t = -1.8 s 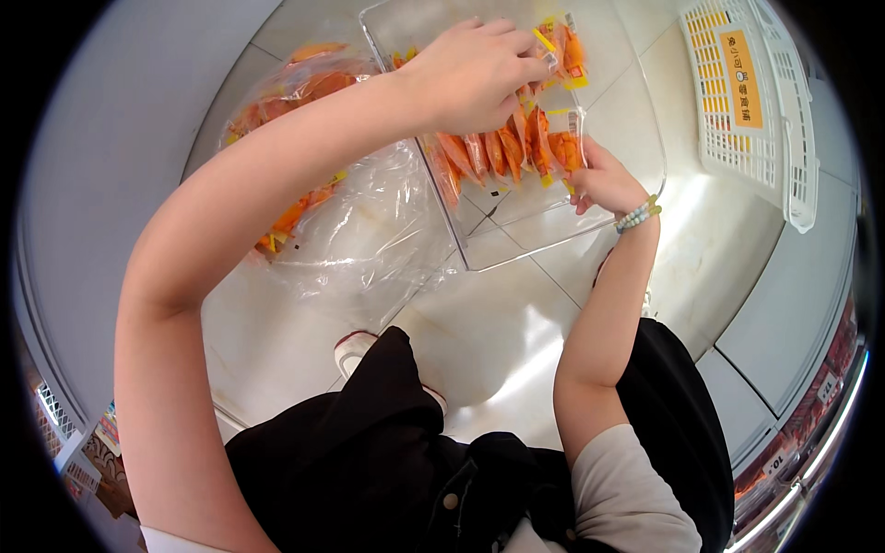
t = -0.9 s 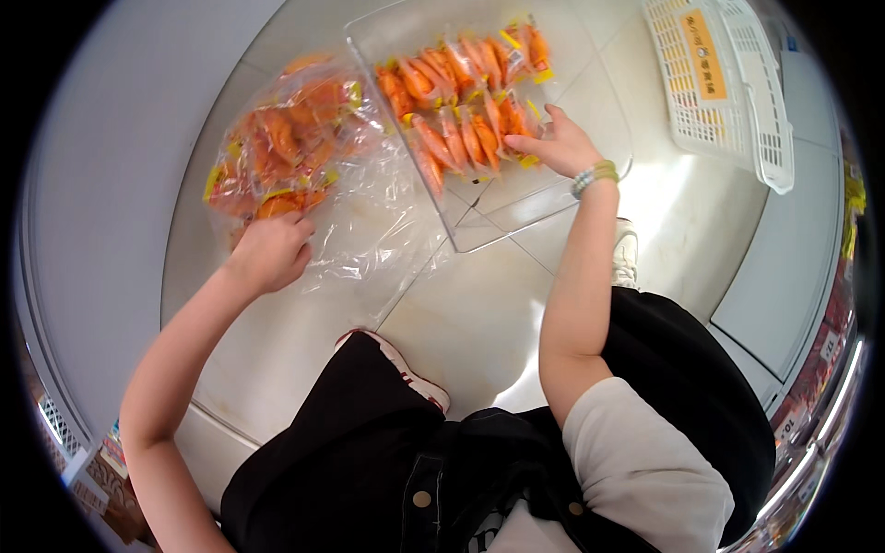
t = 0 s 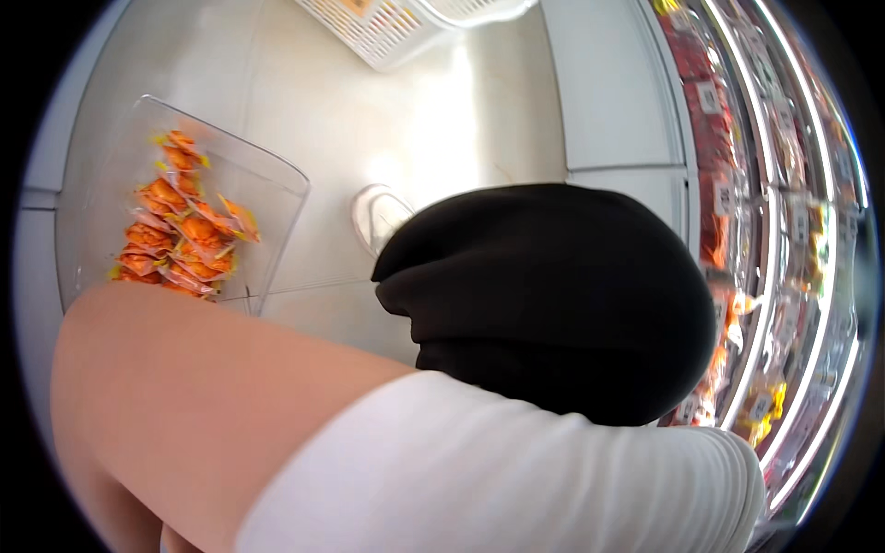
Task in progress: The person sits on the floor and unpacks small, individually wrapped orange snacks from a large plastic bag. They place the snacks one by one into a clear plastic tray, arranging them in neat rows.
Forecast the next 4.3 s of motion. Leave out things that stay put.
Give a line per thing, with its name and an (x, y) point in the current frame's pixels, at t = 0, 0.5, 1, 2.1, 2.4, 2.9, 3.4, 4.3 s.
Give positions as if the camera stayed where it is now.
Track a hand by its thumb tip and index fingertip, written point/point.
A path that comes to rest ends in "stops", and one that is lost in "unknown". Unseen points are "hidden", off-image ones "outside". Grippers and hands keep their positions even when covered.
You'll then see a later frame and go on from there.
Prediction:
orange snack packet with yellow trim: hidden hidden hidden (244, 116) (189, 97) (240, 133) (274, 164) (268, 173)
orange snack packet with yellow trim: hidden hidden (229, 384) (214, 370) (214, 370) (214, 370) (214, 370) (221, 367)
left hand: (187, 375)/(153, 362) (197, 343)/(182, 346) (213, 310)/(216, 317) (303, 151)/(264, 145) (315, 176)/(287, 140) (258, 187)/(238, 177) (254, 194)/(248, 195) (241, 361)/(210, 370)
right hand: (152, 458)/(136, 456) (151, 363)/(133, 369) (162, 330)/(153, 333) (256, 129)/(235, 141) (195, 101)/(187, 98) (252, 117)/(246, 119) (269, 149)/(267, 150) (270, 143)/(266, 145)

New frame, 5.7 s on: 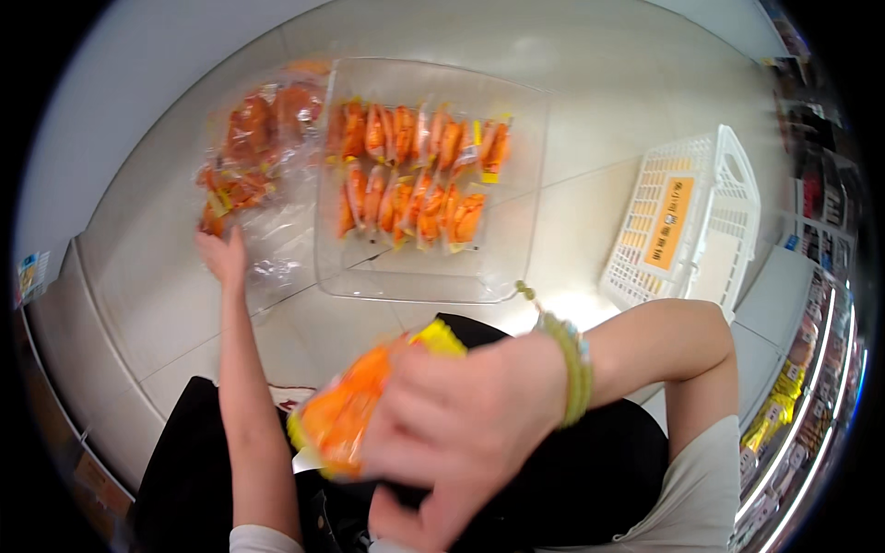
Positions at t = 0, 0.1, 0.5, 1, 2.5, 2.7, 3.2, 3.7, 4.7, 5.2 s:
orange snack packet with yellow trim: (362, 401) (355, 439) (433, 308) (472, 224) (475, 215) hidden hidden hidden hidden hidden
orange snack packet with yellow trim: (213, 218) (214, 212) (210, 191) (312, 209) (497, 222) (496, 227) (494, 226) (495, 223) stops
left hand: (236, 224)/(205, 222) (239, 217)/(204, 209) (212, 212)/(203, 215) (275, 228)/(267, 221) (461, 254)/(457, 225) (479, 251)/(472, 229) (492, 238)/(479, 237) (488, 244)/(478, 238) (275, 116)/(227, 110) (271, 124)/(229, 107)
right hand: (398, 468)/(384, 478) (405, 495)/(379, 502) (451, 308)/(456, 296) (482, 222)/(482, 219) (513, 188)/(504, 193) (520, 201)/(503, 201) (510, 208)/(512, 207) (495, 217)/(500, 220) (507, 190)/(510, 180) (521, 186)/(526, 184)

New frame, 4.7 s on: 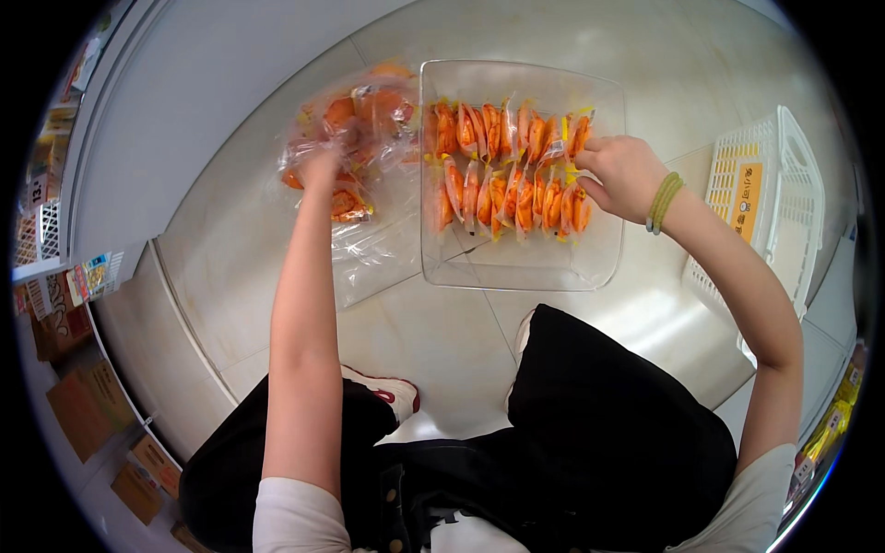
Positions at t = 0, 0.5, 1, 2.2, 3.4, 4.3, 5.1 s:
orange snack packet with yellow trim: hidden hidden hidden hidden hidden (273, 233) (510, 239)
orange snack packet with yellow trim: hidden hidden hidden hidden (380, 407) (346, 291) (425, 400)
orange snack packet with yellow trim: hidden hidden hidden hidden hidden (410, 350) (436, 420)
left hand: (359, 122)/(308, 119) (354, 130)/(309, 116) (347, 136)/(316, 131) (335, 144)/(319, 142) (373, 422)/(405, 347) (334, 364)/(395, 320) (416, 414)/(468, 421)
right hand: (590, 182)/(592, 173) (603, 177)/(607, 176) (530, 404)/(500, 408) unknown

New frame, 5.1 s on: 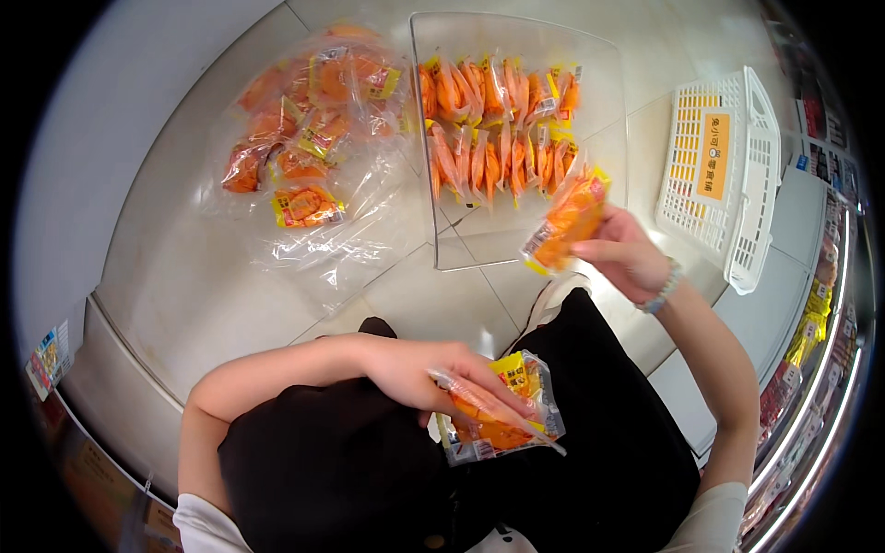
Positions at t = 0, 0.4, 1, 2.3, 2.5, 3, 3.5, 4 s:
orange snack packet with yellow trim: (567, 218) (469, 213) stops
orange snack packet with yellow trim: (487, 405) (448, 409) (488, 365) (529, 253) (490, 213) (476, 226) stops
orange snack packet with yellow trim: hidden hidden hidden (466, 327) (470, 320) (474, 299) (486, 313) (575, 259)
orange snack packet with yellow trim: (501, 422) (469, 423) (497, 401) (435, 388) (442, 379) (453, 368) (434, 377) (432, 365)
left hand: (479, 423)/(532, 411) (434, 412)/(496, 395) (475, 397)/(504, 375) (439, 374)/(457, 374) (446, 368)/(464, 365) (452, 363)/(470, 348) (431, 365)/(434, 352) (434, 363)/(436, 346)
right hand: (577, 244)/(562, 203) (478, 219)/(483, 204) (488, 216)/(517, 215) (560, 229)/(562, 229) (528, 205)/(531, 203) (501, 231)/(518, 233) (531, 298)/(492, 254) (599, 227)/(593, 221)

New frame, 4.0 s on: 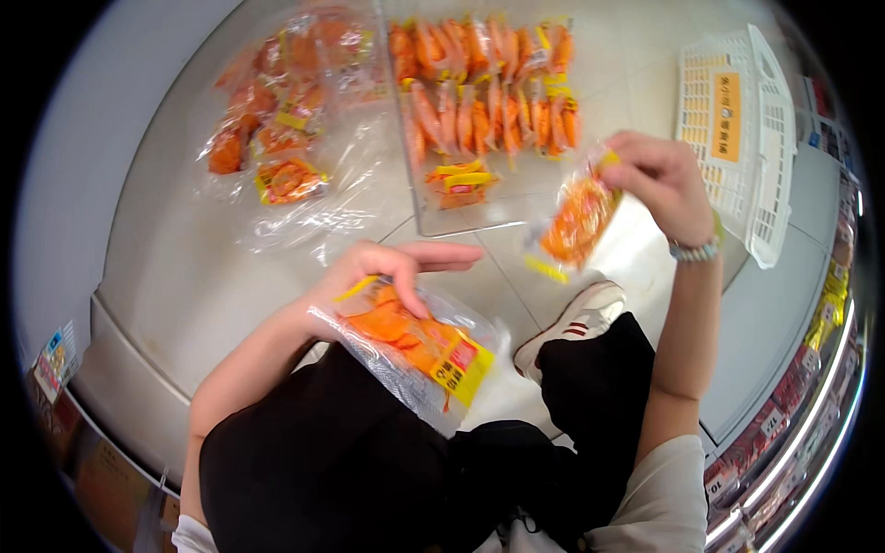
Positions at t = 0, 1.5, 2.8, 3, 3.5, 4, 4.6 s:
orange snack packet with yellow trim: (412, 340) (522, 179) hidden hidden hidden hidden hidden
orange snack packet with yellow trim: hidden (287, 142) (346, 296) (526, 218) (587, 136) hidden hidden
orange snack packet with yellow trim: (290, 181) (304, 175) (408, 392) (537, 297) (554, 283) (559, 228) (610, 127)
left hand: (416, 338)/(417, 319) (296, 181)/(273, 123) (391, 375)/(323, 281) (528, 283)/(492, 228) (540, 279)/(530, 258) (528, 233)/(512, 225) (609, 174)/(572, 104)
right hand: (603, 179)/(597, 174) (542, 184)/(543, 175) (491, 242)/(451, 217) (572, 193)/(553, 187) (604, 113)/(598, 111) (590, 201)/(584, 196) (610, 139)/(595, 133)

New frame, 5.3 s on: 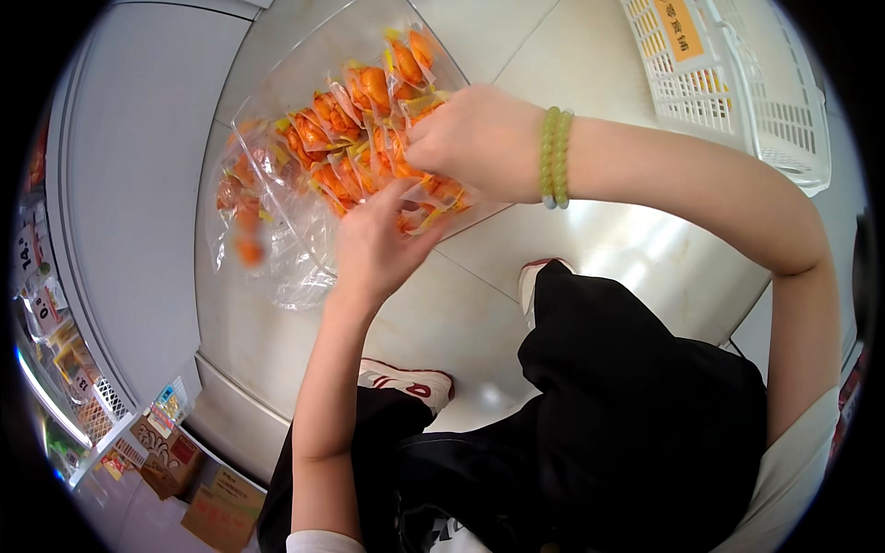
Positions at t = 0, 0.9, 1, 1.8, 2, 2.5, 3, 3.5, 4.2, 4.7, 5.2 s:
orange snack packet with yellow trim: hidden hidden hidden hidden hidden hidden hidden (256, 208) (319, 331) (344, 213) (386, 237)
orange snack packet with yellow trim: (249, 245) (249, 245) (249, 245) (249, 245) (249, 245) (249, 245) (249, 245) (249, 245) (249, 245) (267, 255) (288, 259)
orange snack packet with yellow trim: hidden hidden hidden hidden hidden (274, 198) (313, 229) (323, 223) stops
left hand: (436, 204)/(427, 198) (405, 226)/(397, 226) (397, 232)/(388, 233) (291, 206)/(279, 195) (279, 199)/(251, 188) (283, 207)/(247, 175) (300, 230)/(287, 208) (265, 218)/(273, 214) (309, 349)/(297, 366) (273, 259)/(266, 242) (297, 271)/(271, 237)
right hand: (458, 168)/(455, 158) (479, 183)/(474, 183) (477, 185)/(472, 183) (531, 202)/(514, 187) (553, 220)/(539, 205) (559, 247)/(549, 234) (541, 258)/(538, 248) (472, 232)/(471, 223) (295, 335)/(297, 320) (354, 216)/(332, 195) (385, 244)/(390, 233)

